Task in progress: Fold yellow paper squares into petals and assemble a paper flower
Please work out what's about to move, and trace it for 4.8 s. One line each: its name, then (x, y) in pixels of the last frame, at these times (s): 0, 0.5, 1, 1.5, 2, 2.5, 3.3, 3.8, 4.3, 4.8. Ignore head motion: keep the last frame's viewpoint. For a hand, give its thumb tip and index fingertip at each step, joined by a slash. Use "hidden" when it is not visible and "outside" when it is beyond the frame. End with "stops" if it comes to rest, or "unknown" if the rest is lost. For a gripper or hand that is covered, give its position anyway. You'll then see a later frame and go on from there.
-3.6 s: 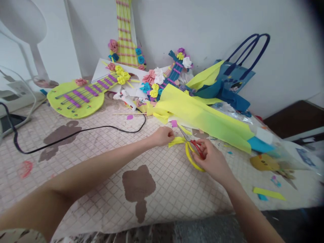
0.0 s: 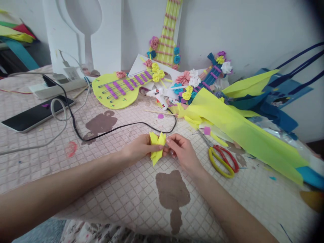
left hand: (166, 148)/(167, 149) (165, 144)/(165, 145) (165, 146)/(164, 146) (163, 143)/(160, 148) (164, 143)/(157, 146) (165, 143)/(160, 145) (166, 143)/(158, 145) (164, 142)/(158, 147) (165, 144)/(158, 148) (166, 145)/(160, 148)
right hand: (167, 139)/(168, 144) (169, 138)/(170, 143) (174, 138)/(173, 141) (168, 141)/(169, 145) (167, 143)/(169, 144) (170, 140)/(173, 136) (173, 138)/(176, 143) (169, 142)/(172, 146) (169, 141)/(170, 147) (167, 141)/(169, 148)

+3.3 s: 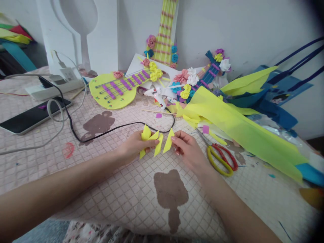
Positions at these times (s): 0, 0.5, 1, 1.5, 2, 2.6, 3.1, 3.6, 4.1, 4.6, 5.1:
left hand: (163, 142)/(155, 145) (162, 141)/(156, 146) (162, 143)/(156, 148) (163, 145)/(157, 148) (162, 141)/(157, 145) (161, 142)/(156, 145) (157, 135)/(161, 138) (160, 137)/(163, 138) (157, 133)/(160, 139) (157, 133)/(160, 138) (162, 143)/(156, 143)
right hand: (171, 138)/(174, 142) (166, 142)/(169, 146) (166, 140)/(168, 146) (165, 141)/(166, 147) (165, 144)/(160, 134) (161, 143)/(163, 147) (166, 140)/(167, 144) (159, 144)/(161, 148) (161, 142)/(161, 145) (164, 140)/(165, 143) (161, 143)/(162, 146)

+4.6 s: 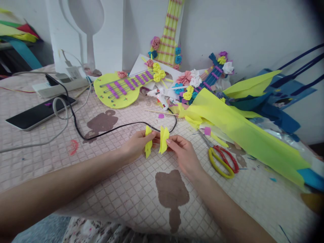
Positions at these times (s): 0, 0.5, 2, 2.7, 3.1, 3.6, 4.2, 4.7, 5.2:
left hand: (159, 133)/(163, 138) (165, 143)/(159, 143) (163, 140)/(156, 143) (165, 145)/(154, 149) (164, 145)/(154, 149) (164, 144)/(154, 150) (165, 145)/(155, 150) (164, 144)/(154, 150) (162, 138)/(155, 145)
right hand: (167, 140)/(167, 143) (164, 143)/(164, 146) (167, 141)/(165, 145) (169, 143)/(169, 139) (169, 143)/(168, 141) (167, 143)/(166, 142) (166, 144)/(165, 145) (166, 143)/(165, 142) (164, 146)/(162, 131)

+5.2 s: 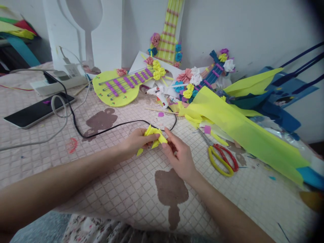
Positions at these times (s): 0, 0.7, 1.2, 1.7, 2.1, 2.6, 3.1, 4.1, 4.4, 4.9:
left hand: (162, 136)/(154, 143) (162, 137)/(154, 143) (163, 138)/(158, 142) (162, 134)/(152, 142) (164, 134)/(154, 142) (162, 137)/(154, 142) (163, 141)/(160, 143) (165, 142)/(161, 141) stops
right hand: (164, 145)/(162, 130) (165, 141)/(167, 146) (168, 138)/(170, 143) (168, 138)/(167, 146) (165, 141)/(167, 146) (166, 144)/(161, 132) (168, 139)/(170, 144) (166, 139)/(166, 144) stops

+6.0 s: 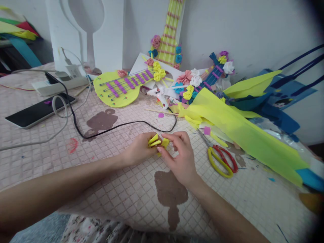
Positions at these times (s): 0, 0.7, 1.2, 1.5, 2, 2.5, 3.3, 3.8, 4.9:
bunch of small yellow paper pieces: (158, 142) (164, 143) (163, 146) (161, 145) (159, 141) (158, 134) (162, 130) (155, 130) (152, 135)
left hand: (162, 150)/(159, 148) (165, 151)/(160, 150) (166, 150)/(161, 150) (166, 150)/(161, 150) (164, 142)/(162, 144) (157, 130)/(167, 133) (157, 129)/(164, 128) (156, 130)/(155, 130) (156, 139)/(157, 136)
right hand: (162, 147)/(162, 136) (180, 133)/(181, 135) (169, 140)/(170, 140) (168, 141)/(168, 140) (177, 133)/(170, 137) (155, 150)/(153, 148) (172, 142)/(172, 142) (173, 140)/(173, 141) (167, 144)/(168, 144)

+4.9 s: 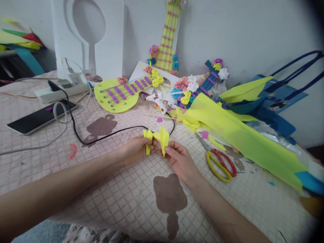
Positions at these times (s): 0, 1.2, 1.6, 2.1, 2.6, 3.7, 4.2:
bunch of small yellow paper pieces: (151, 140) (148, 137) (150, 140) (153, 141) (156, 143) (155, 147) (154, 146)
yellow paper scrap: hidden (169, 132) (205, 130) (202, 133) stops
left hand: (154, 144)/(156, 141) (159, 140)/(155, 141) (160, 143)/(156, 144) (162, 145)/(157, 146) (162, 146)/(156, 148) (163, 149)/(159, 151) (164, 146)/(160, 148)
right hand: (165, 148)/(166, 149) (173, 140)/(172, 141) (209, 134)/(210, 135) (180, 141)/(181, 143) (167, 149)/(170, 154) (163, 151)/(166, 155) (165, 147)/(167, 150)

